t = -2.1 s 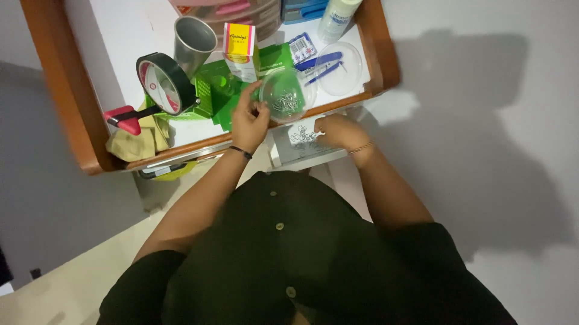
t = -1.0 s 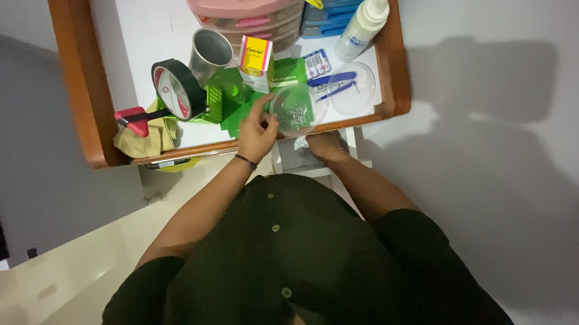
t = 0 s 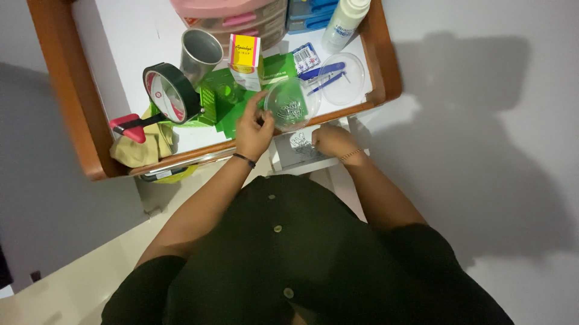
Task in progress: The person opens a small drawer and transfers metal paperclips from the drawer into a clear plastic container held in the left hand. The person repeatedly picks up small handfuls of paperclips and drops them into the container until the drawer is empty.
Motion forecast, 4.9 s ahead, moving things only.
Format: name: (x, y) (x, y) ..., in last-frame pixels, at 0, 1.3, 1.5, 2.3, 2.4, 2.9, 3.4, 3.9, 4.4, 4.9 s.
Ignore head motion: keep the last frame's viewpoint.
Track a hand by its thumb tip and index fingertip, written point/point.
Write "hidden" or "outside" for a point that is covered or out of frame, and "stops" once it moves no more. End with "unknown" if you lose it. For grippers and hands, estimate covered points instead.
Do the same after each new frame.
right hand: (318, 146)/(317, 147) (312, 154)/(303, 150) (309, 148)/(296, 151) (314, 145)/(317, 146) (316, 148)/(320, 149) (313, 153)/(313, 153) (315, 150)/(319, 153) (314, 151)/(319, 154) (319, 147)/(318, 148) (328, 141)/(329, 143)

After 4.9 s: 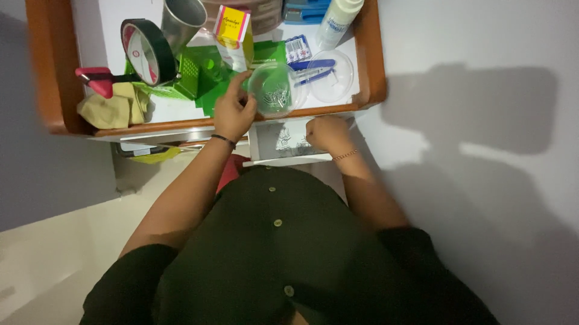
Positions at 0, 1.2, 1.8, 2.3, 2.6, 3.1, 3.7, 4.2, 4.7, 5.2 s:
small bunch of metal paperclips: (308, 135) (317, 135) (294, 106) hidden hidden hidden hidden hidden hidden hidden
right hand: (310, 137)/(310, 140) (323, 140)/(327, 146) (295, 106)/(299, 109) (308, 130)/(309, 132) (291, 146)/(283, 139) (288, 146)/(287, 148) (293, 144)/(297, 147) (299, 142)/(304, 148) (299, 143)/(299, 145) (302, 140)/(299, 143)

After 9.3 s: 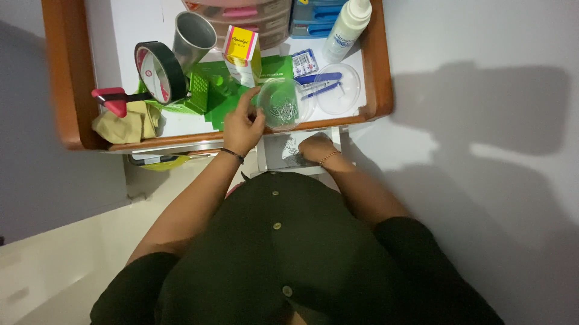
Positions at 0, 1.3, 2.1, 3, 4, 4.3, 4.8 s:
small bunch of metal paperclips: hidden (312, 150) (289, 111) hidden hidden hidden hidden
right hand: (308, 152)/(309, 157) (317, 153)/(312, 157) (292, 113)/(289, 110) (300, 156)/(293, 152) (293, 153)/(293, 158) (295, 154)/(299, 162) (302, 149)/(308, 154)

